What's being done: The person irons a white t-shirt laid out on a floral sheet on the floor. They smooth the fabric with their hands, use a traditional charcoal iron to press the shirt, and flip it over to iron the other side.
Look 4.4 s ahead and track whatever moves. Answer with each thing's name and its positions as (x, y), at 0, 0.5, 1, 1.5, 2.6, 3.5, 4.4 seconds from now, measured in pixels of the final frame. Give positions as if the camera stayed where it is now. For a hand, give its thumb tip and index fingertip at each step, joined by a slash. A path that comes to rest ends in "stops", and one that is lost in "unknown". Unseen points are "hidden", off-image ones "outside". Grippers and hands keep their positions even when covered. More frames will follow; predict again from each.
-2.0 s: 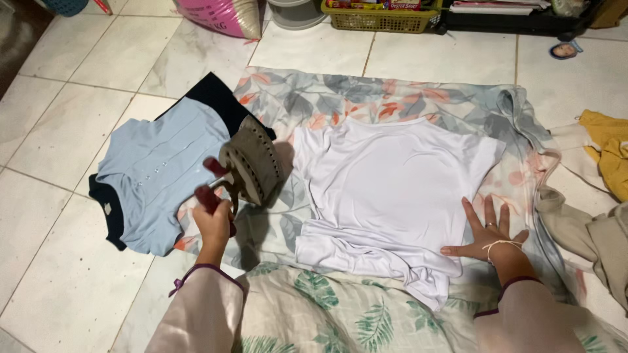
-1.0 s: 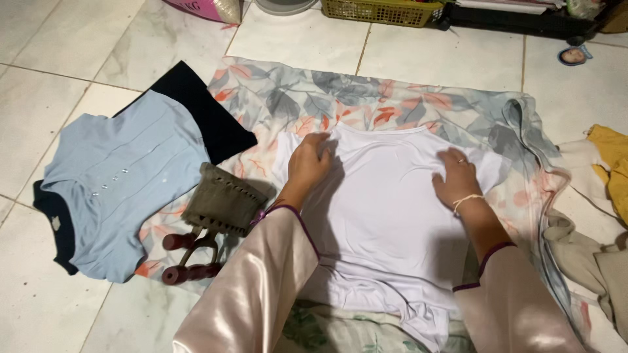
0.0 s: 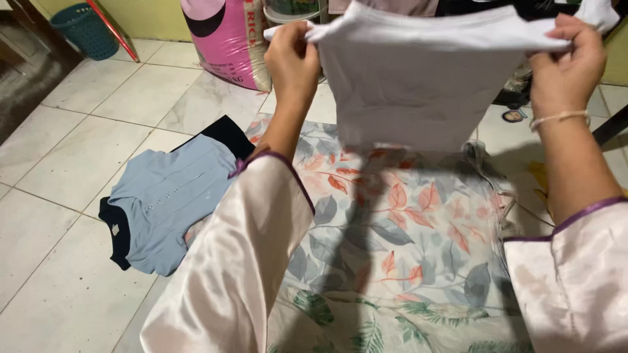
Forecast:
white t-shirt: (417, 78) (373, 176) (378, 179) (379, 178) (379, 196) (372, 220) (368, 145)
left hand: (308, 40)/(309, 31) (303, 243)/(297, 234) (346, 251)/(349, 244) (335, 239)/(338, 231) (329, 287)/(331, 278) (343, 281)/(340, 263) (309, 146)/(311, 145)
right hand: (532, 53)/(545, 40) (426, 259)/(429, 240) (400, 263)/(390, 242) (406, 255)/(405, 255) (415, 286)/(418, 286) (416, 325)/(397, 300) (434, 178)/(448, 156)

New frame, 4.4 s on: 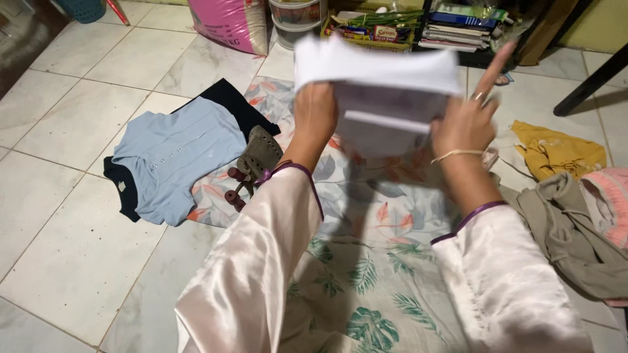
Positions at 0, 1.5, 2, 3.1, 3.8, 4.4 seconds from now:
white t-shirt: (381, 98) (381, 160) stops
left hand: (325, 98)/(327, 97) (340, 213)/(337, 207) (314, 193)/(305, 190) (315, 225)/(305, 218) (312, 216)/(299, 218) (299, 206)/(287, 199)
right hand: (440, 127)/(453, 107) (414, 211)/(414, 215) (406, 211)/(401, 213) (360, 234)/(366, 224) (358, 240)/(365, 250) (369, 236)/(369, 240)

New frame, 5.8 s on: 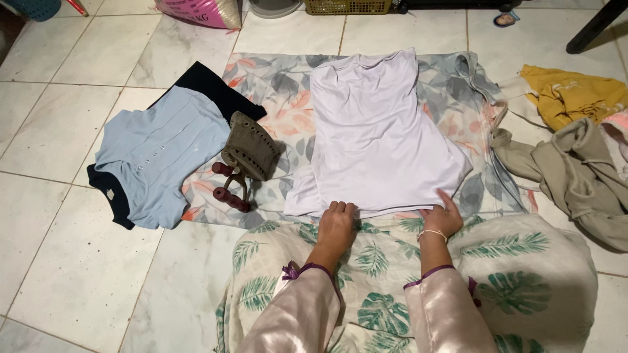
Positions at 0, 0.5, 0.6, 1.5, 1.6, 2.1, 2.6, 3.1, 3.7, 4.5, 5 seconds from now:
white t-shirt: (377, 137) (379, 143) (412, 132) (403, 165) (373, 138) (406, 182) (360, 125) (362, 131) (364, 133) (360, 128) (363, 128)
left hand: (351, 224)/(353, 211) (413, 226)/(416, 212) (451, 238)/(459, 221) (341, 116)/(345, 113) (299, 93)/(303, 91) (283, 153)/(297, 139) (313, 129)/(298, 109) (286, 174)/(289, 188) (301, 205)/(306, 197) (278, 178)/(278, 176) (298, 183)/(291, 178)
right hand: (435, 207)/(438, 190) (465, 123)/(464, 112) (450, 120)/(441, 99) (432, 149)/(422, 126) (455, 139)/(453, 126) (491, 139)/(485, 133) (410, 143)/(436, 131) (427, 182)/(427, 181) (426, 196)/(430, 192) (427, 185)/(431, 187) (436, 176)/(438, 183)

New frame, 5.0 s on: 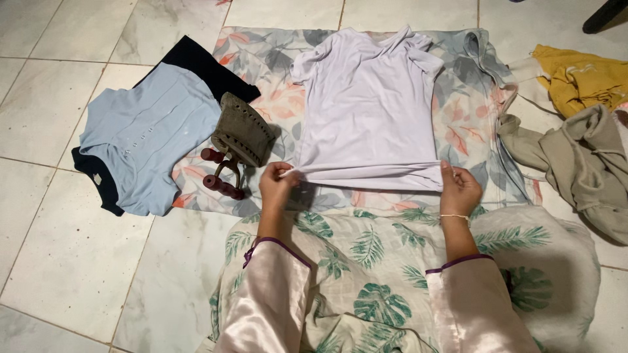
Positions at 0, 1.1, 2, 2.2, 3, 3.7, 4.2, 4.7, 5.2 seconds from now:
white t-shirt: (367, 112) (369, 111) (374, 116) (370, 116) (369, 119) (384, 27) (395, 94) outside (397, 51)
left hand: (296, 171)/(290, 164) (306, 176)/(292, 168) (340, 188)/(310, 181) (312, 182)/(296, 176) (301, 190)/(286, 183) (256, 65)/(269, 32) (227, 23)/(246, 26) outside outside
right hand: (444, 164)/(445, 172) (449, 163)/(449, 165) (447, 166)/(448, 185) (441, 168)/(442, 182) (430, 188)/(440, 175) (521, 39)/(516, 14) outside outside outside

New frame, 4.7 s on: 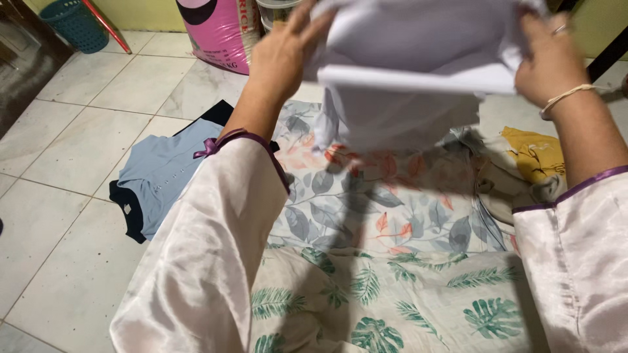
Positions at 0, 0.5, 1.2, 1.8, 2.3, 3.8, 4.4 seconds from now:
white t-shirt: (407, 78) (393, 126) (398, 43) (379, 167) (379, 177) (376, 173) (375, 172)
left hand: (293, 53)/(317, 23) (273, 45)/(284, 28) outside (298, 204)/(310, 203) (302, 211)/(305, 213) (296, 206)/(292, 206) (310, 219)/(302, 220)
right hand: (532, 66)/(522, 27) (570, 61)/(529, 37) outside (454, 238)/(441, 225) (445, 236)/(444, 229) (457, 241)/(455, 244) (436, 241)/(433, 237)

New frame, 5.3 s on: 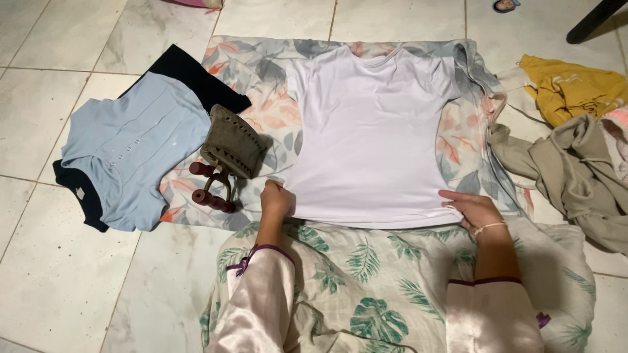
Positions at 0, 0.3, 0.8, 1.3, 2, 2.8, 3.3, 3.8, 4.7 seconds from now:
white t-shirt: (369, 137) (372, 137) (407, 120) outside (359, 130) stops
left hand: (283, 186)/(280, 184) (296, 191)/(299, 188) (258, 132)/(269, 107) outside (292, 183)/(294, 174) (367, 148)/(368, 132) (324, 154)/(299, 124) (323, 223)/(285, 174) (228, 185)/(216, 194)
right hand: (449, 203)/(442, 193) (449, 213)/(445, 194) (584, 122)/(557, 81) outside (437, 197)/(430, 175) (369, 163)/(365, 140) (408, 143)/(415, 121) (397, 229)/(400, 185) (392, 199)/(386, 196)

